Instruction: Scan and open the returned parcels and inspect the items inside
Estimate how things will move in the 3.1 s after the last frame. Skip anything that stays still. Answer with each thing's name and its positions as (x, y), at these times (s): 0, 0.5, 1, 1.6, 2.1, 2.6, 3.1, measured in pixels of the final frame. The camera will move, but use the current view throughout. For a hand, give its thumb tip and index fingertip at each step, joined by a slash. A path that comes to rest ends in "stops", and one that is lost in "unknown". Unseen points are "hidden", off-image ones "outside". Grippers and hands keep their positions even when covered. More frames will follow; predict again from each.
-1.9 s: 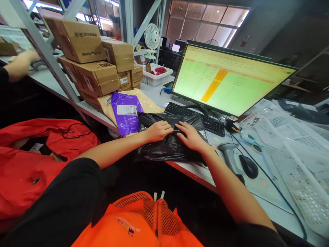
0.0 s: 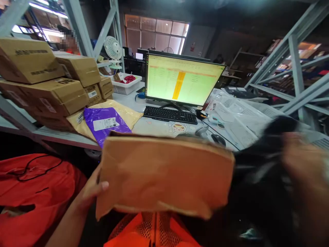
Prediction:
flat brown cardboard box: (166, 175) (139, 128) (149, 147) (147, 158) (153, 153) (155, 158) (140, 150)
frosted translucent plastic bag: hidden hidden hidden hidden hidden (154, 172) (155, 161)
left hand: (109, 180)/(114, 160) (112, 148)/(111, 143) (131, 172)/(144, 169) (157, 202)/(162, 182) (158, 192)/(159, 175) (131, 166)/(134, 179) (64, 136)/(59, 139)

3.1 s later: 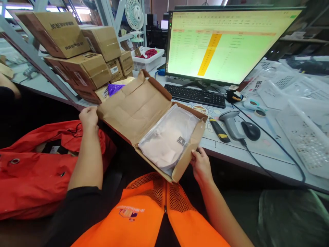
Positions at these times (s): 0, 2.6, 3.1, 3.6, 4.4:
frosted translucent plastic bag: (167, 139) hidden hidden (196, 138) (198, 111)
beige bra with pink tag: (164, 143) hidden hidden (187, 148) (186, 124)

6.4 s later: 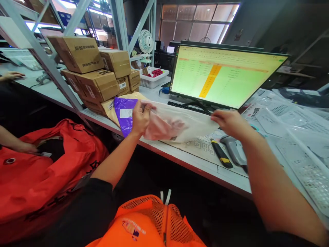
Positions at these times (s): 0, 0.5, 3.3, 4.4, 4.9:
frosted translucent plastic bag: (175, 123) (177, 131) (133, 125) stops
beige bra with pink tag: (163, 127) (172, 132) (188, 135) (162, 90) (172, 116)
left hand: (155, 102)/(152, 107) (171, 118)/(161, 118) (185, 148)/(192, 137) (133, 59)/(128, 58) (121, 76)/(118, 76)
right hand: (211, 118)/(209, 120) (196, 131)/(188, 131) (191, 149)/(202, 137) (189, 145)/(193, 138) unknown

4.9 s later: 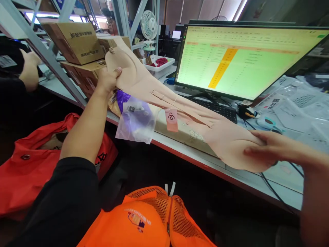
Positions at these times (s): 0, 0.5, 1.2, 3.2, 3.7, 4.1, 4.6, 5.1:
beige bra with pink tag: (177, 110) (177, 113) (187, 132) (188, 133) (188, 132) (192, 132) (202, 124) (194, 125)
left hand: (121, 67)/(119, 67) (132, 72)/(129, 72) (176, 149)/(177, 134) (159, 148)/(155, 146) (160, 147)/(155, 146) (159, 141)/(157, 139) (189, 138)/(190, 123) (187, 127)/(187, 133)

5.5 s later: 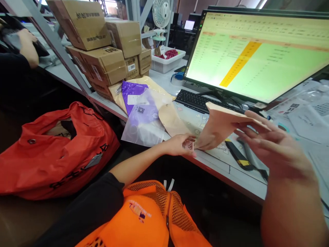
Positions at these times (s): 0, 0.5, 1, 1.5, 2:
beige bra with pink tag: (203, 130) (241, 117) (186, 121) (185, 130) (199, 117)
left hand: (198, 157)/(197, 139) (200, 152)/(203, 142) (196, 170)/(197, 163) (173, 115)/(164, 106) (196, 105)/(201, 91)
right hand: (248, 137)/(247, 113) outside (189, 101)/(189, 106) (188, 128)/(191, 120) (204, 113)/(205, 107)

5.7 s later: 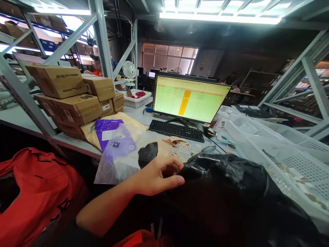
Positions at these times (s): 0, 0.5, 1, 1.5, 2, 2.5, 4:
black plastic mailer bag: (236, 199) (191, 160) (184, 141) (177, 179) (182, 178) (160, 195) (147, 149)
left hand: (186, 181)/(181, 177) (161, 134)/(160, 135) (155, 119)/(155, 123) (147, 123)/(151, 128) (177, 176)/(183, 152) (164, 187)/(161, 178) (136, 125)/(139, 126)

